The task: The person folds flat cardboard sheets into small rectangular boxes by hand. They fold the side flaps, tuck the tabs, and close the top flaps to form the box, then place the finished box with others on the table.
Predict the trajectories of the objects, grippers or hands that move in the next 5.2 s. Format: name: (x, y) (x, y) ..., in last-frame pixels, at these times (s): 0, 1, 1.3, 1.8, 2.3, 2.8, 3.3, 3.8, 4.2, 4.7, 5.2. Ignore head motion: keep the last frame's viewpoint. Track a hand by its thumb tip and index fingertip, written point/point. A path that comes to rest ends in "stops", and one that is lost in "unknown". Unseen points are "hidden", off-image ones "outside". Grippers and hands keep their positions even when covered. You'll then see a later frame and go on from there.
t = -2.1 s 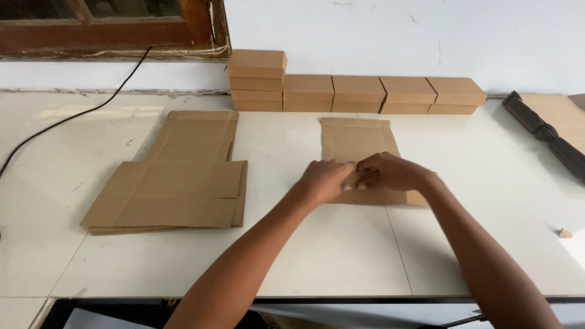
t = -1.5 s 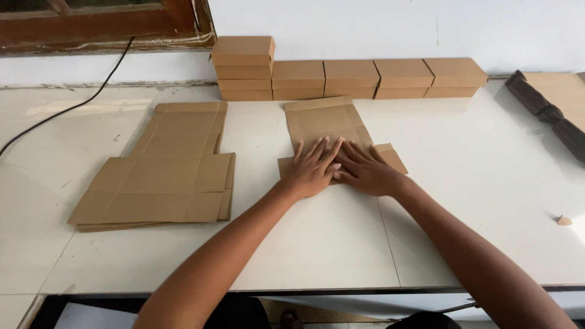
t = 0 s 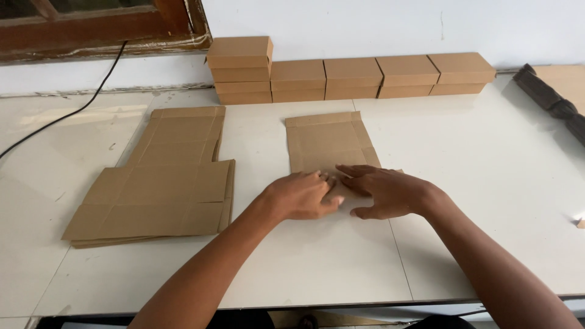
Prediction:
flat brown cardboard box blank: (334, 160) (334, 169) (332, 171) (334, 172) (336, 174) (341, 174) (348, 197) (340, 219) (350, 219) (345, 210) (344, 208)
left hand: (337, 205)/(331, 185) (333, 174)/(333, 154) (327, 170)/(326, 155) (339, 191)/(333, 160) (331, 213)/(325, 166) (326, 217)/(328, 165) (350, 238)/(328, 209) (351, 305)/(365, 284) (377, 278)/(397, 221) (328, 159)/(331, 149) (316, 150)/(317, 138)
right hand: (352, 216)/(340, 180) (349, 173)/(344, 154) (337, 186)/(340, 157) (332, 200)/(333, 160) (342, 206)/(338, 154) (379, 194)/(374, 146) (405, 113)/(402, 121) (354, 161)/(360, 129) (351, 157)/(350, 130) (327, 157)/(325, 141) (339, 138)/(335, 133)

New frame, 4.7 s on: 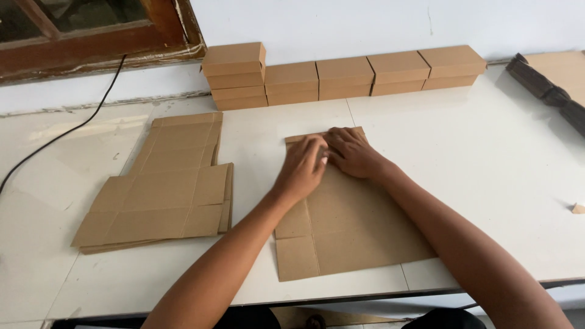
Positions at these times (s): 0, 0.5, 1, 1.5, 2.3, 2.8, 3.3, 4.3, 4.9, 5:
flat brown cardboard box blank: (346, 208) (345, 206) (333, 205) (346, 211) (344, 204) (344, 206) (345, 206) (341, 208) stops
left hand: (326, 159)/(329, 148) (314, 150)/(315, 138) (317, 148)/(312, 147) (312, 143)/(310, 148) (305, 131)/(301, 131) (305, 161)/(307, 157) (340, 180)/(329, 151) (321, 192)/(310, 153) stops
right hand: (325, 157)/(324, 140) (336, 137)/(333, 132) (322, 149)/(315, 137) (334, 147)/(335, 135) (348, 131)/(344, 98) (355, 145)/(356, 146) (363, 178)/(330, 154) (319, 184)/(322, 150) (314, 187)/(313, 152) (326, 186)/(326, 147)

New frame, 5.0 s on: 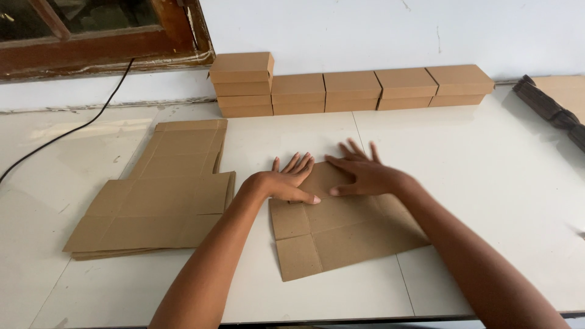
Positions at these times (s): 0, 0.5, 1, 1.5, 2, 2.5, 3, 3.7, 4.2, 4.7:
flat brown cardboard box blank: (342, 219) (344, 217) (347, 215) (347, 223) (351, 212) (347, 217) (343, 212) (344, 210) (349, 207) (352, 207)
left hand: (321, 203)/(313, 161) (318, 205)/(315, 160) (292, 144)/(297, 124) (312, 163)/(316, 145) (312, 155)/(309, 140) (313, 158)/(313, 145) (313, 159)/(314, 144) (341, 296)/(325, 251) (352, 286)/(331, 250) (349, 291)/(338, 252)
right hand: (327, 194)/(328, 157) (337, 200)/(333, 160) (364, 148)/(367, 113) (360, 164)/(353, 136) (306, 282)/(274, 239) (286, 308)/(289, 277) (339, 276)/(338, 275) (353, 270)/(329, 248) (356, 267)/(334, 247) (354, 265)/(336, 248)

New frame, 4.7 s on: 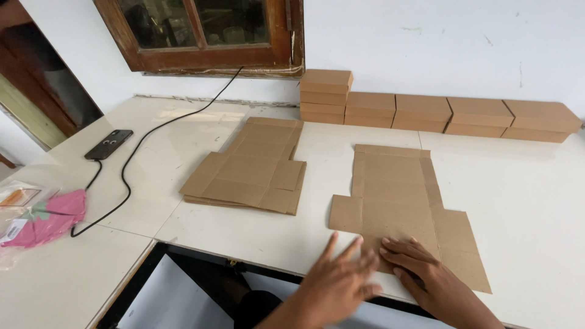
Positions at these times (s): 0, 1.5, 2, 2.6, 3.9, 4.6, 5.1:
left hand: (385, 289)/(379, 256) (347, 248)/(356, 218) (326, 231)/(369, 210) (379, 252)/(372, 219) (349, 203)/(338, 193) (342, 180)/(335, 165) (361, 188)/(357, 179)
right hand: (394, 271)/(379, 251) (385, 288)/(380, 266) (392, 277)/(386, 255) (395, 265)/(389, 257) (368, 208)/(371, 181) (372, 210)/(374, 206) (375, 207)/(377, 204)

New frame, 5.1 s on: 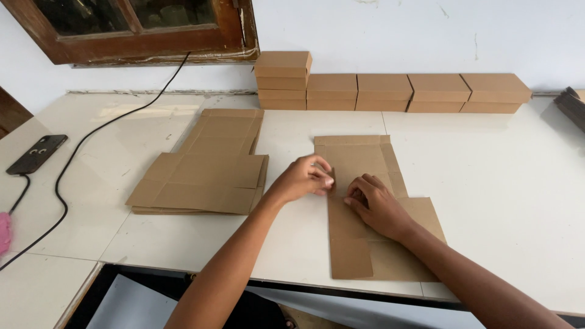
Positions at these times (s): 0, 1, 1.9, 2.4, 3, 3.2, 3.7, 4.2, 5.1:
flat brown cardboard box blank: (375, 210) (380, 212) (379, 213) (370, 219) (371, 220) (374, 219) (381, 222) (376, 222) (374, 220)
left hand: (333, 183)/(329, 172) (341, 177)/(337, 139) (336, 172)/(326, 141) (320, 155)/(307, 130) (325, 173)/(329, 163) (330, 165)/(329, 158) (331, 159)/(331, 149) (329, 158)/(329, 147) (320, 148)/(308, 136)
right hand: (349, 200)/(351, 196) (341, 202)/(337, 186) (344, 200)/(337, 182) (338, 212)/(327, 189) (337, 212)/(326, 193) (338, 211)/(326, 195) (334, 186)/(323, 176) (323, 188)/(324, 168) (326, 186)/(321, 176)

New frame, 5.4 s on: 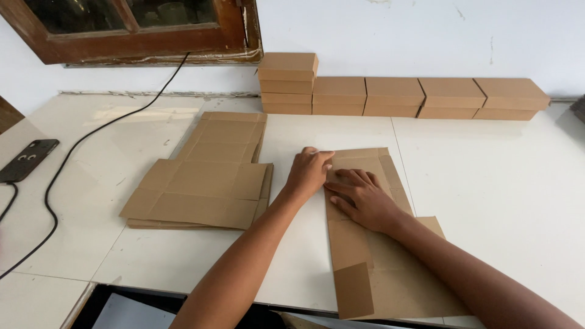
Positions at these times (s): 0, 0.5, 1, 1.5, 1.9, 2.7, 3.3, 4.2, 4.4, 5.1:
left hand: (330, 165)/(334, 155) (334, 165)/(335, 156) (330, 167)/(332, 153) (360, 174)/(356, 159) (372, 168)/(363, 153) (370, 171)/(367, 154) (362, 170)/(373, 149) (370, 171)/(366, 156) stops
right hand: (329, 199)/(324, 187) (331, 198)/(326, 184) (375, 161)/(374, 144) (382, 161)/(375, 144) (376, 163)/(371, 153) (376, 177)/(376, 150) (371, 176)/(366, 165) (384, 199)/(382, 189) (394, 207)/(389, 197) (385, 182)/(382, 188)

